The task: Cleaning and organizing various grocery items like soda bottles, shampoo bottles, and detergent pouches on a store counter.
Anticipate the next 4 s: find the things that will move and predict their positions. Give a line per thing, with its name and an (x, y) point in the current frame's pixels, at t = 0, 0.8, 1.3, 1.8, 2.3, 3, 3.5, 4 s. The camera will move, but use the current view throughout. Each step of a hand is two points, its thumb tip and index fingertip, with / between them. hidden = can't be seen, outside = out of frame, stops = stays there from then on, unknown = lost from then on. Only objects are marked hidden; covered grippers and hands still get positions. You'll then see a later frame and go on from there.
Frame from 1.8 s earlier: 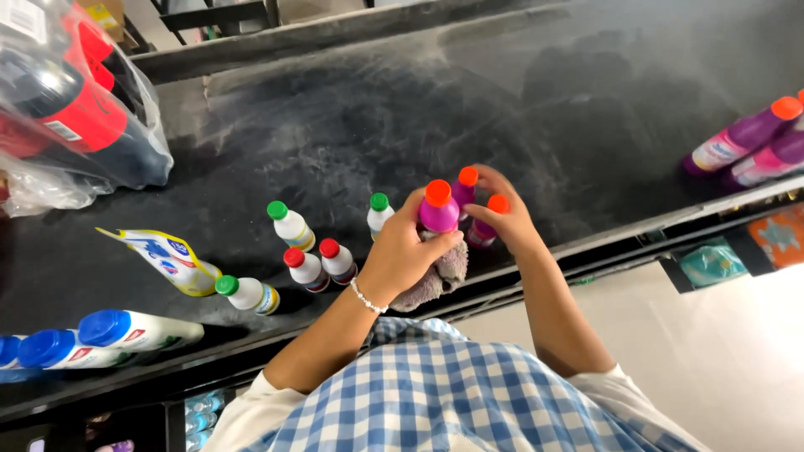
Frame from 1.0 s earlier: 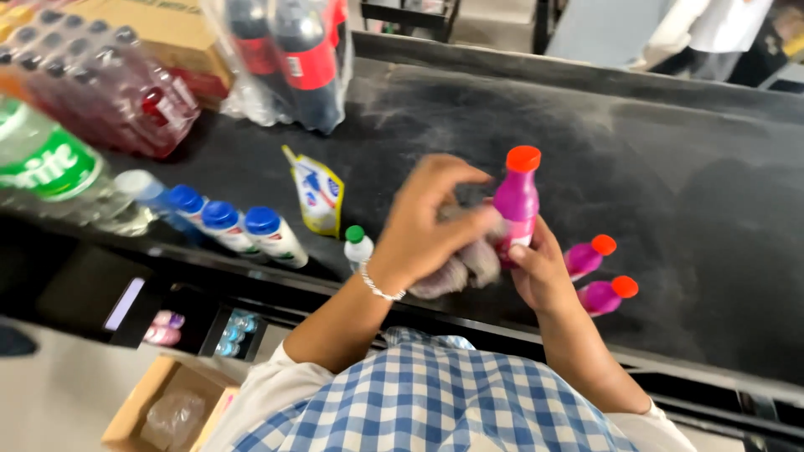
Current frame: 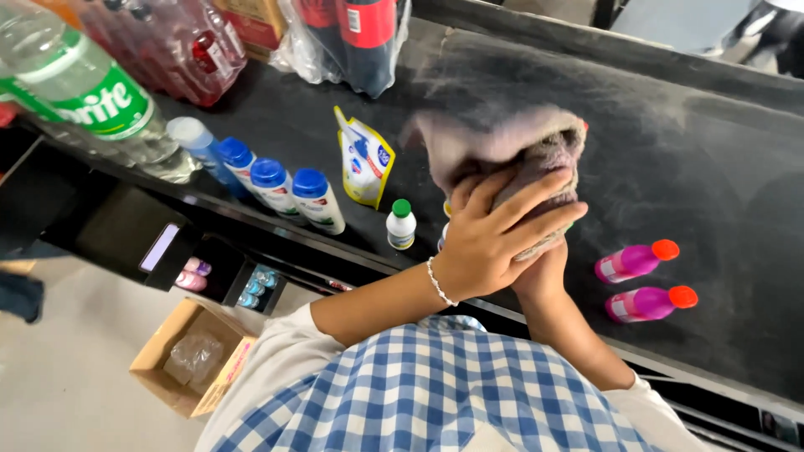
small magenta bottle with orange cap: (553, 201) (538, 261) (553, 270) (590, 282) (585, 278) (576, 271) stops
small magenta bottle with orange cap: (647, 304) (647, 304) (647, 304) (647, 304) (647, 304) (707, 323) (585, 328) (671, 269)
gray-purple cleaning cloth: (509, 157) (508, 218) (513, 220) (537, 252) (557, 267) (594, 238) (622, 293) (629, 213)
left hand: (553, 235)/(577, 204) (558, 228)/(545, 208) (546, 246)/(543, 215) (553, 225)/(560, 236) (579, 275)/(570, 268) (603, 224)/(592, 229) (645, 274)/(617, 278) (637, 310)/(694, 304)
right hand: (550, 212)/(522, 182) (541, 280)/(525, 251) (559, 298)/(535, 246) (566, 294)/(590, 272) (569, 298)/(595, 271) (685, 322)/(719, 313) (583, 311)/(578, 272) (683, 299)/(651, 249)

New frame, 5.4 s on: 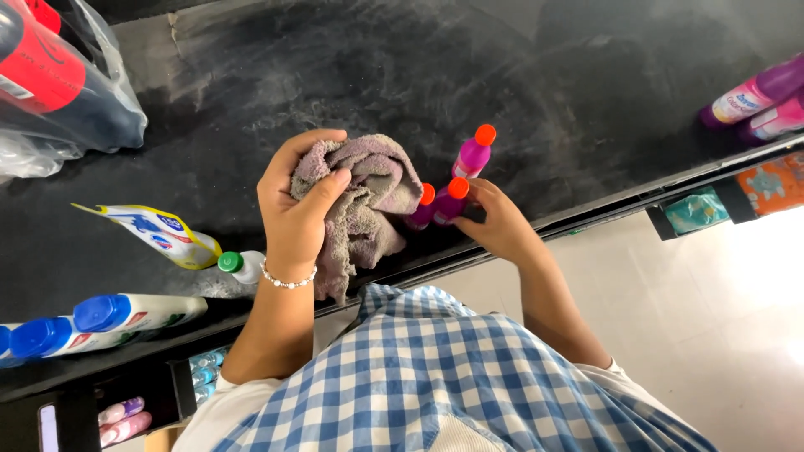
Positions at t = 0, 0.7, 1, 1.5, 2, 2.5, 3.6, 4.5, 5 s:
small magenta bottle with orange cap: (474, 153) (483, 144) (354, 220) (314, 258) (325, 182) (307, 219) (311, 167) (310, 196) (278, 207)
gray-purple cleaning cloth: (358, 201) (287, 191) (279, 219) (240, 246) (276, 196) (304, 242) (279, 289) (284, 282) (282, 275)
left hand: (346, 173)/(337, 138) (184, 161)/(196, 137) (253, 250)/(282, 181) (219, 213)/(212, 216) (304, 245)/(233, 195) (301, 211)/(302, 176) (223, 250)/(243, 232) (241, 241)/(255, 228) (244, 249)/(241, 226)
right hand: (457, 222)/(457, 187) (463, 161)/(481, 122) (348, 244)/(330, 200) (301, 219)/(292, 243) (351, 170)/(292, 147) (314, 275)/(305, 173) (303, 169)/(303, 142) (307, 184)/(308, 168) (300, 199)/(292, 194)

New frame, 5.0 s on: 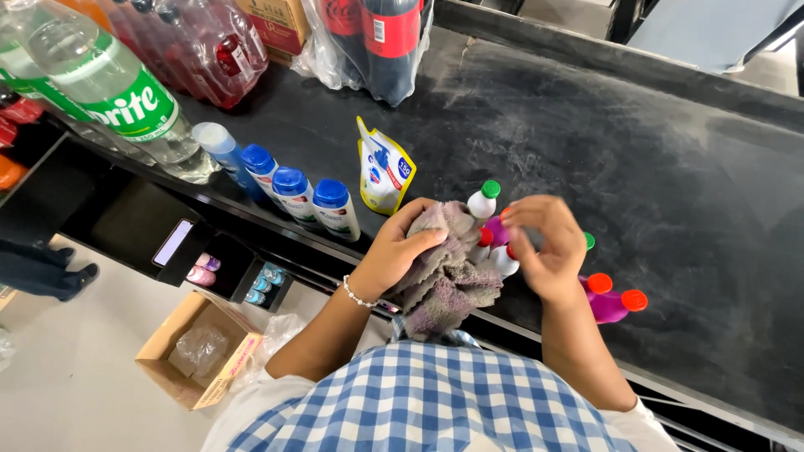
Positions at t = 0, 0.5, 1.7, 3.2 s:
gray-purple cleaning cloth: (448, 270) (451, 258) (539, 295) (459, 269)
left hand: (442, 232)/(448, 215) (431, 256)/(448, 225) (527, 300)/(525, 291) (435, 231)/(473, 215)
right hand: (511, 230)/(511, 222) (483, 269)/(481, 222) (556, 321)/(584, 276) (473, 307)/(473, 261)

